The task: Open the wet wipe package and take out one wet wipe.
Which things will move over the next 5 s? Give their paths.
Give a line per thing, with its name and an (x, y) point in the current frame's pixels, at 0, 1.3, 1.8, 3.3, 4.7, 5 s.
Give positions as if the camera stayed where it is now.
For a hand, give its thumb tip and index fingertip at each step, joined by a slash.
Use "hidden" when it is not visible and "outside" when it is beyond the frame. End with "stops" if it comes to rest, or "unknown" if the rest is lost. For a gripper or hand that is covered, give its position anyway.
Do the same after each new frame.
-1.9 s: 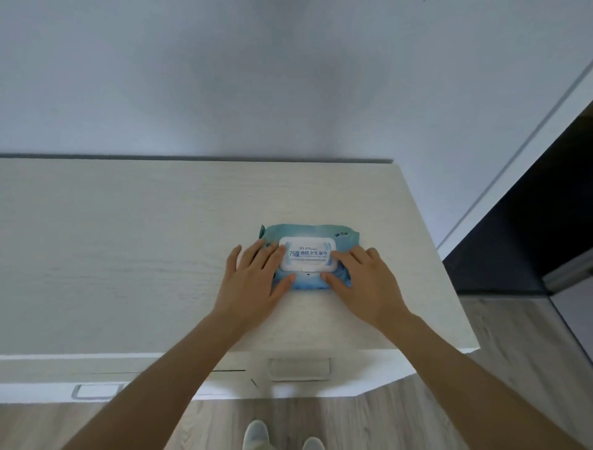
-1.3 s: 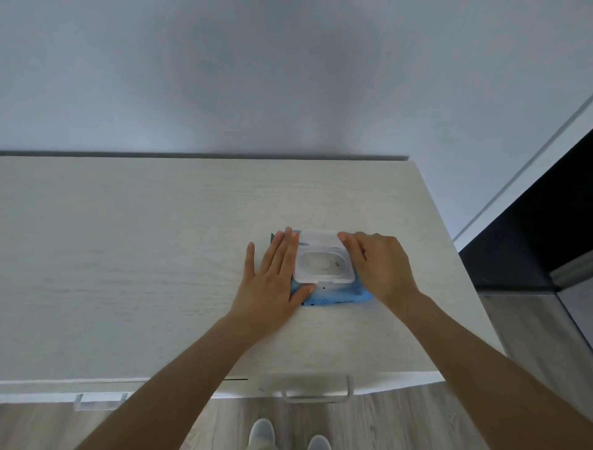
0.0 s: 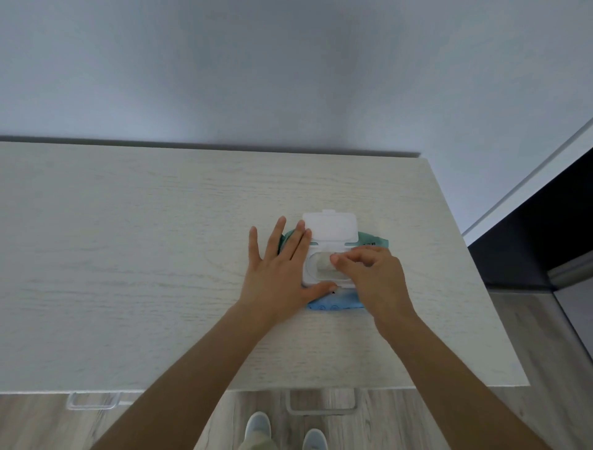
crumpled white wet wipe: hidden hidden (326, 261) (333, 265) (382, 259) (384, 272)
left hand: (336, 282)/(306, 221) (329, 274)/(317, 232) (328, 275)/(316, 234) (329, 275)/(315, 237) (336, 294)/(332, 262) (342, 268)/(333, 234)
right hand: (330, 252)/(335, 256) (333, 269)/(334, 271) (326, 263)/(332, 261) (339, 253)/(334, 250) (384, 252)/(377, 242) (383, 258)/(377, 244)

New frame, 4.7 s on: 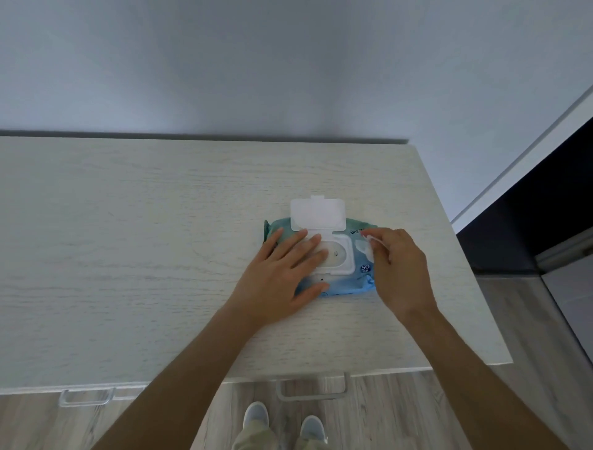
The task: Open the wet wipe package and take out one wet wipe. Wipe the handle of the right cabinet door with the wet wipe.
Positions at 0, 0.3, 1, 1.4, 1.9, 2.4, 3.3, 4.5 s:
crumpled white wet wipe: (369, 246) (371, 258) (382, 260) (385, 279) (394, 303) (384, 401) (349, 398) (347, 401)
left hand: (324, 281)/(320, 250) (328, 255)/(320, 222) (328, 280)/(322, 263) (325, 286)/(320, 268) (336, 311)/(317, 265) (280, 407)/(268, 347) (303, 372)/(264, 367) (306, 361)/(260, 362)
right hand: (371, 238)/(364, 229) (370, 244)/(364, 231) (374, 256)/(383, 244) (385, 261)/(383, 251) (395, 294)/(391, 282) (379, 374)/(378, 372) (349, 392)/(347, 395) (351, 398)/(347, 400)

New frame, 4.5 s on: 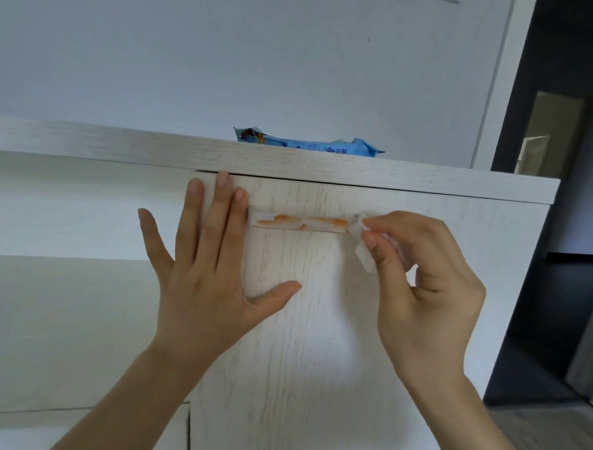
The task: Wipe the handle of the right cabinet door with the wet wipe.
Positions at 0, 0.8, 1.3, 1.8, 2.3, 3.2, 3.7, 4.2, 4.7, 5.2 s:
crumpled white wet wipe: (368, 243) (378, 244) (363, 248) (352, 241) (347, 237) (342, 244) stops
left hand: (293, 262)/(227, 183) (294, 264)/(230, 185) (297, 264)/(231, 186) (297, 264)/(231, 188) (295, 266)/(232, 188) (295, 265)/(232, 189) (295, 265)/(233, 188) (280, 296)/(232, 234) stops
right hand: (373, 233)/(366, 221) (378, 231)/(383, 216) (366, 230)/(367, 211) (351, 227)/(353, 209) (353, 229)/(359, 201) (352, 226)/(353, 207) (349, 225)/(349, 207) (337, 226)/(335, 210) (344, 220)/(340, 209) (343, 221)/(339, 209)

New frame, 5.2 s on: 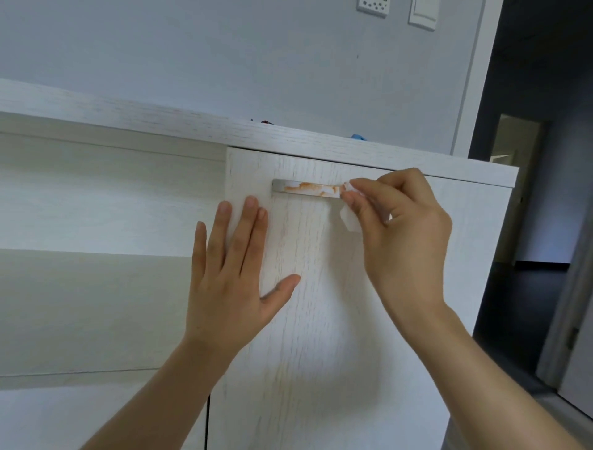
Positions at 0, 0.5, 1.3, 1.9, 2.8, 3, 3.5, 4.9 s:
crumpled white wet wipe: (350, 208) (345, 205) (341, 205) (332, 203) (304, 206) (306, 204) (323, 198) (275, 212)
left hand: (294, 264)/(254, 207) (295, 259)/(253, 199) (296, 261)/(256, 200) (296, 260)/(256, 201) (297, 258)/(256, 202) (285, 239)/(249, 196) (286, 242)/(250, 188) (286, 241)/(252, 194)
right hand: (354, 190)/(350, 181) (349, 190)/(343, 185) (345, 185)/(341, 178) (336, 183)/(330, 178) (316, 183)/(311, 183) (312, 183)/(308, 176) (327, 178)/(324, 169) (281, 199)/(278, 186)

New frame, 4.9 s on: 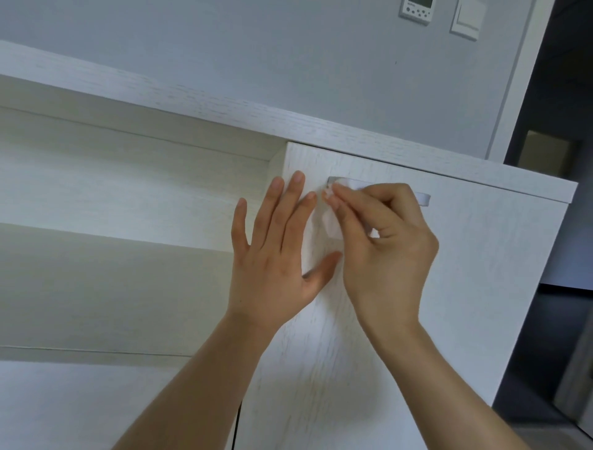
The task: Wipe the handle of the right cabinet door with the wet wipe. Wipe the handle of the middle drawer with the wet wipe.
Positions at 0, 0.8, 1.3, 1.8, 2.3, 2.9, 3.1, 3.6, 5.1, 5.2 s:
crumpled white wet wipe: (332, 210) (390, 209) (435, 209) (430, 200) (365, 21) hidden hidden outside outside outside
left hand: (334, 240)/(304, 191) (333, 243)/(304, 191) (332, 244)/(304, 193) (324, 250)/(299, 198) (229, 109)/(225, 71) unknown
right hand: (339, 197)/(338, 183) (407, 189)/(400, 192) (452, 188)/(451, 188) (443, 185)/(440, 183) (355, 7)/(344, 19) unknown

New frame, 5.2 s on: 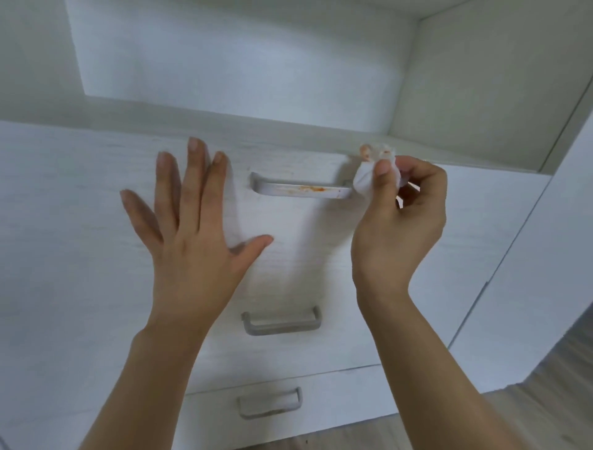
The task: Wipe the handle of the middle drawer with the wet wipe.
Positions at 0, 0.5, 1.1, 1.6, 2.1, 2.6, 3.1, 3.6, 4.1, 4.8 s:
crumpled white wet wipe: (374, 171) (346, 184) (361, 203) (353, 197) (352, 195) (354, 190) (320, 189) (328, 179) (329, 183) (307, 192)
left hand: (267, 232)/(210, 152) (274, 234)/(211, 147) (283, 239)/(216, 144) (278, 228)/(218, 140) (280, 234)/(217, 145) (280, 235)/(217, 145) (277, 234)/(215, 145) (277, 232)/(214, 143) stops
right hand: (388, 161)/(390, 165) (345, 195)/(349, 171) (365, 179)/(350, 185) (362, 183)/(348, 169) (356, 182)/(353, 173) (354, 191)/(355, 176) (333, 191)/(335, 174) (328, 182)/(327, 166) (332, 192)/(335, 172) (310, 196)/(320, 181)

